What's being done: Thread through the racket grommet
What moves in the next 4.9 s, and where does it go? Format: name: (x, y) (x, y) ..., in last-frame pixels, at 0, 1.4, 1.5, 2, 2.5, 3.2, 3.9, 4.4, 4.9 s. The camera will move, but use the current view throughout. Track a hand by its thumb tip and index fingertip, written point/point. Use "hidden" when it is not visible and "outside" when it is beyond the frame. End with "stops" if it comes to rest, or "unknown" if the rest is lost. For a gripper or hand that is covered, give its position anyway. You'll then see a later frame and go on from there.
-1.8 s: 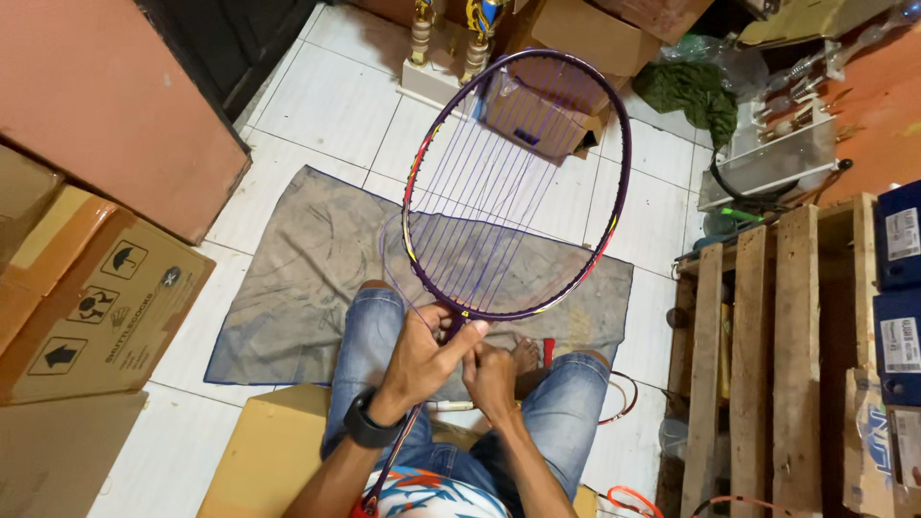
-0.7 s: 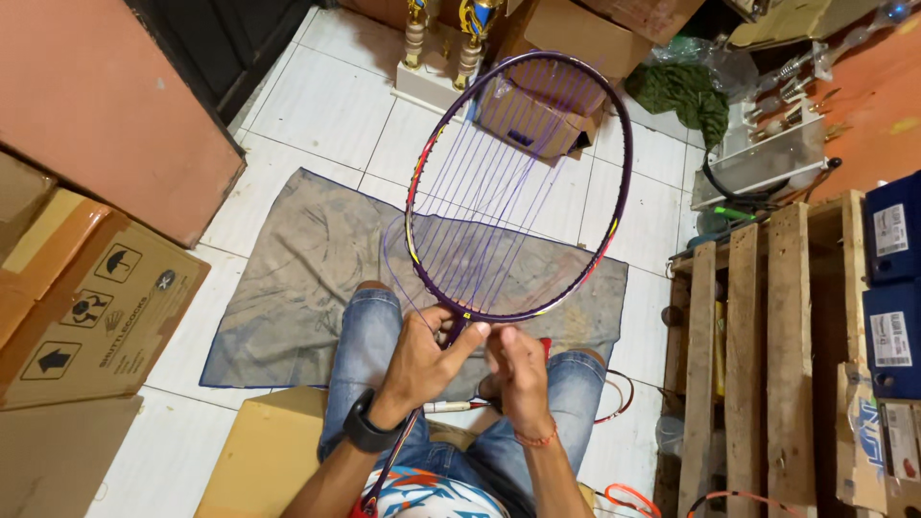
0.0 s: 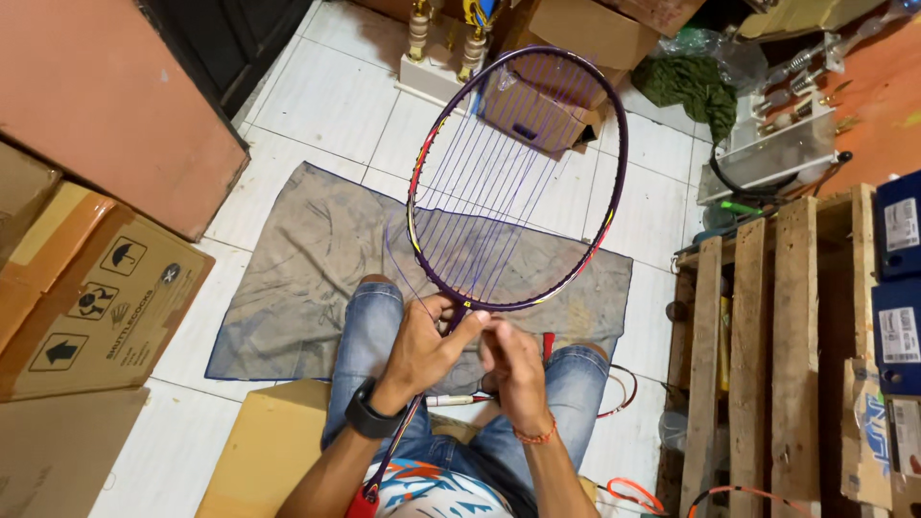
purple badminton racket: (507, 210) (515, 212) (513, 206) (513, 211) (509, 205) (488, 182) (513, 185) (500, 181) (508, 192)
purple racket string: (488, 298) (490, 299) (490, 297) (490, 302) (479, 302) (470, 283) (480, 287) (470, 290) (485, 285)
left hand: (483, 313)/(482, 322) (490, 316)/(484, 329) (491, 314)/(481, 332) (486, 320)/(477, 337) (482, 315)/(474, 332) (471, 291)/(467, 302) (456, 292)/(458, 337) (471, 299)/(464, 315) (484, 300)/(477, 319)
right hand: (503, 325)/(472, 331) (503, 325)/(495, 366) (498, 329)/(505, 361) (486, 324)/(485, 322) (456, 369)/(469, 371) (470, 350)/(483, 341) (479, 330)/(480, 322) (467, 338)/(474, 354) (490, 309)/(488, 357)

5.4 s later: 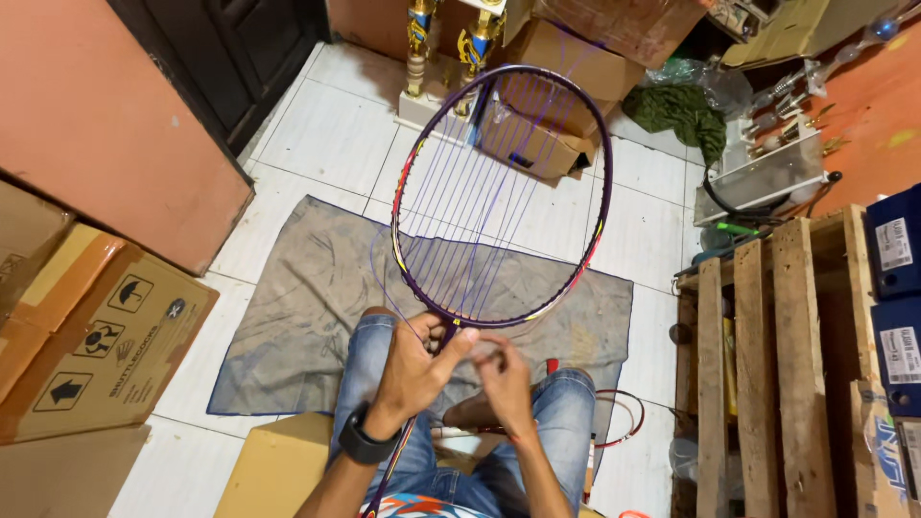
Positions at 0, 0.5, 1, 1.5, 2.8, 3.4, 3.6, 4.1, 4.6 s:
purple badminton racket: (492, 227) (505, 238) (492, 226) (504, 234) (508, 228) (507, 242) (506, 259) (492, 312) (490, 326)
purple racket string: (476, 311) (489, 316) (477, 315) (490, 313) (487, 325) (490, 330) (491, 335) (528, 317) (540, 298)
left hand: (474, 332)/(472, 343) (484, 340)/(483, 356) (476, 330)/(468, 345) (482, 336)/(464, 350) (479, 336)/(487, 334) (476, 350)/(477, 305) (479, 363)/(478, 318) (464, 421)/(471, 417) (466, 436)/(476, 435)
right hand: (479, 356)/(477, 338) (496, 349)/(488, 380) (468, 382)/(474, 397) (495, 340)/(499, 382) (491, 359)/(481, 355) (498, 356)/(476, 338) (494, 357)/(492, 350) (568, 285)/(563, 285) (572, 258)/(569, 261)

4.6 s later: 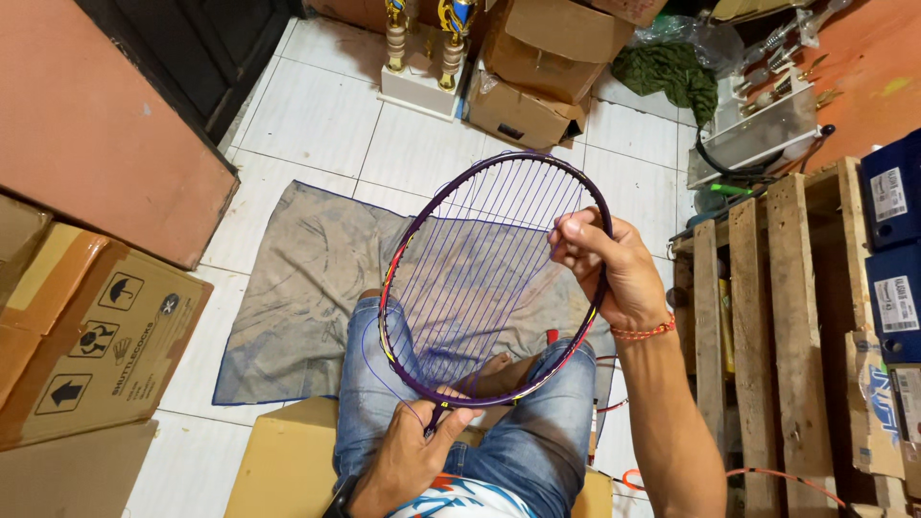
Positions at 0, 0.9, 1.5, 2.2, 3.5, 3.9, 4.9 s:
purple racket string: (535, 270) (534, 270) (535, 271) (538, 268) (557, 203) (570, 209) (568, 209)
left hand: (469, 412)/(479, 411) (470, 412)/(474, 415) (467, 413)/(477, 410) (470, 415)/(480, 411) (457, 401)/(471, 399) (464, 414)/(458, 430) (461, 415)/(455, 435)
right hand: (567, 228)/(564, 231) (569, 225)/(569, 231) (566, 231)/(569, 238) (565, 230)/(569, 234) (710, 219)/(684, 215) (631, 176)/(640, 163) (618, 178)/(631, 162)

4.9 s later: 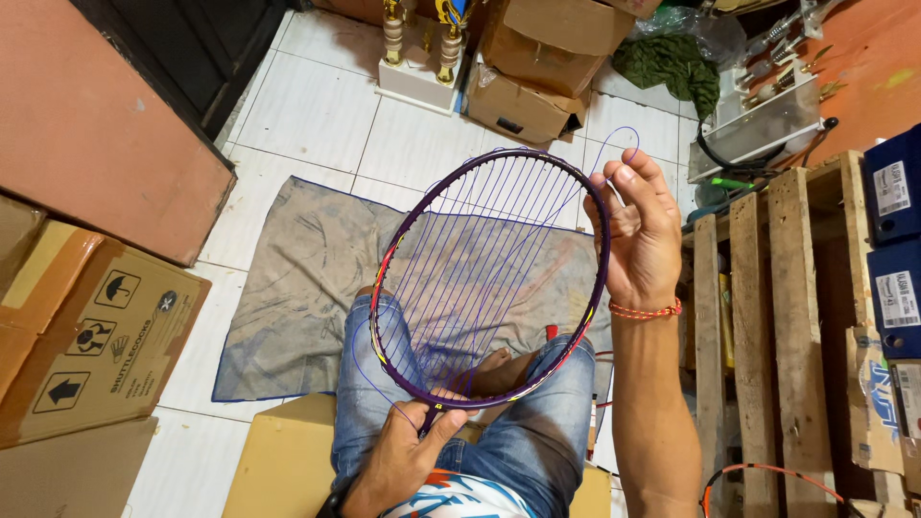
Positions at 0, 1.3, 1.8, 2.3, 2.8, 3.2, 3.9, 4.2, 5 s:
purple badminton racket: (479, 304) (500, 216) (505, 220) (503, 220) (490, 225) (480, 222) (455, 204) (379, 196) (454, 211)
purple racket string: (567, 204) (507, 290) (504, 288) (501, 290) (488, 288) (477, 306) (482, 301) (450, 304) (475, 295)
left hand: (459, 413)/(454, 432) (495, 334)/(485, 368) (491, 338)/(485, 367) (502, 329)/(483, 366) (489, 335)/(501, 326) (472, 341)/(471, 358) (451, 326)/(445, 348) (397, 323)/(404, 325) (454, 311)/(444, 328)
right hand: (618, 173)/(631, 157) (519, 322)/(518, 312) (514, 308)/(511, 298) (509, 319)/(504, 310) (508, 332)/(486, 309) (554, 388)/(561, 386) (544, 313)/(523, 308) (528, 314)/(521, 318) (506, 305)/(497, 299)

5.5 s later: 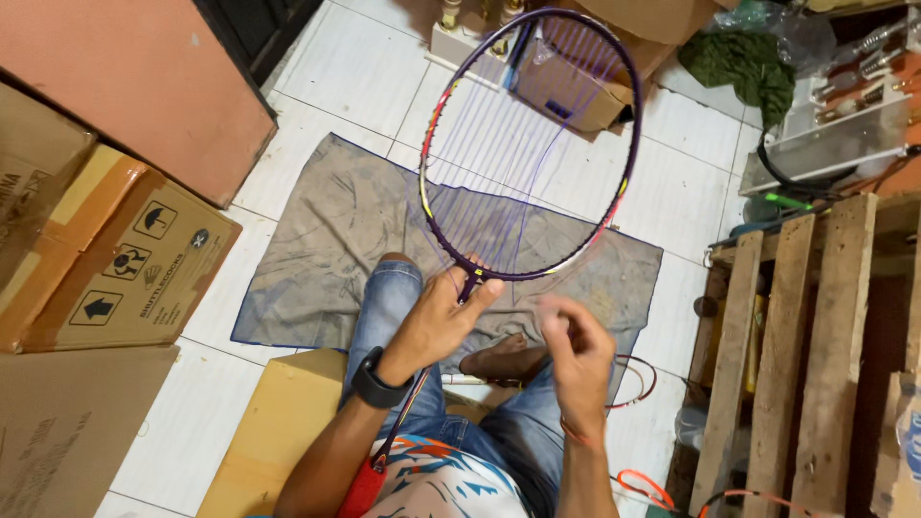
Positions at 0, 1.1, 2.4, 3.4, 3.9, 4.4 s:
purple badminton racket: (520, 173) (514, 162) (513, 167) (487, 157) (519, 159) (453, 138)
purple racket string: (515, 270) (504, 275) (507, 276) (489, 265) (502, 278) (465, 289)
left hand: (499, 282)/(487, 293) (489, 284)/(477, 309) (479, 290)/(465, 316) (468, 284)/(458, 312) (493, 278)/(481, 309) (443, 274)/(439, 298)
right hand: (548, 316)/(540, 305) (501, 310)/(508, 305) (540, 293)/(518, 331) (495, 317)/(497, 285) (507, 331)/(507, 338) (544, 309)/(540, 320)

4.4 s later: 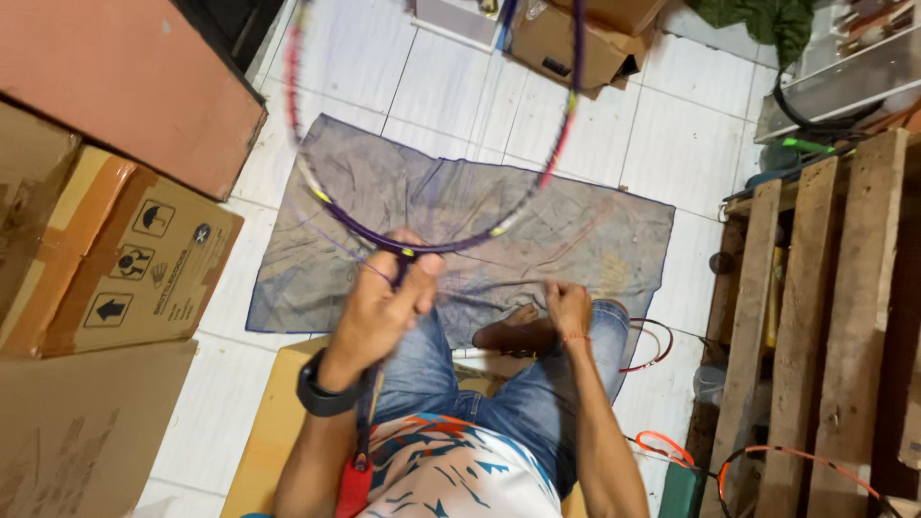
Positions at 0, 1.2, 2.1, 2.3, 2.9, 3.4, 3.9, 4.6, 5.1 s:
purple badminton racket: (429, 108) (453, 125) (474, 139) (500, 143) (456, 151) (528, 178) (526, 185) (536, 184) (527, 189)
purple racket string: (468, 266) (475, 252) (484, 261) (500, 253) (469, 271) (498, 294) stops
left hand: (431, 255)/(430, 280) (452, 254)/(442, 295) (468, 256)/(462, 288) (481, 270)/(473, 299) (463, 273)/(463, 279) (523, 283)/(495, 322) (526, 275)/(492, 321) (530, 284)/(536, 286) (522, 288)/(528, 276)
right hand: (549, 280)/(547, 291) (515, 268)/(518, 299) (497, 321)/(504, 339) (521, 297)/(526, 274) (467, 315)/(478, 351) (457, 356)/(477, 392) (453, 345)/(466, 382) (469, 343)/(473, 379) (458, 344)/(466, 383)

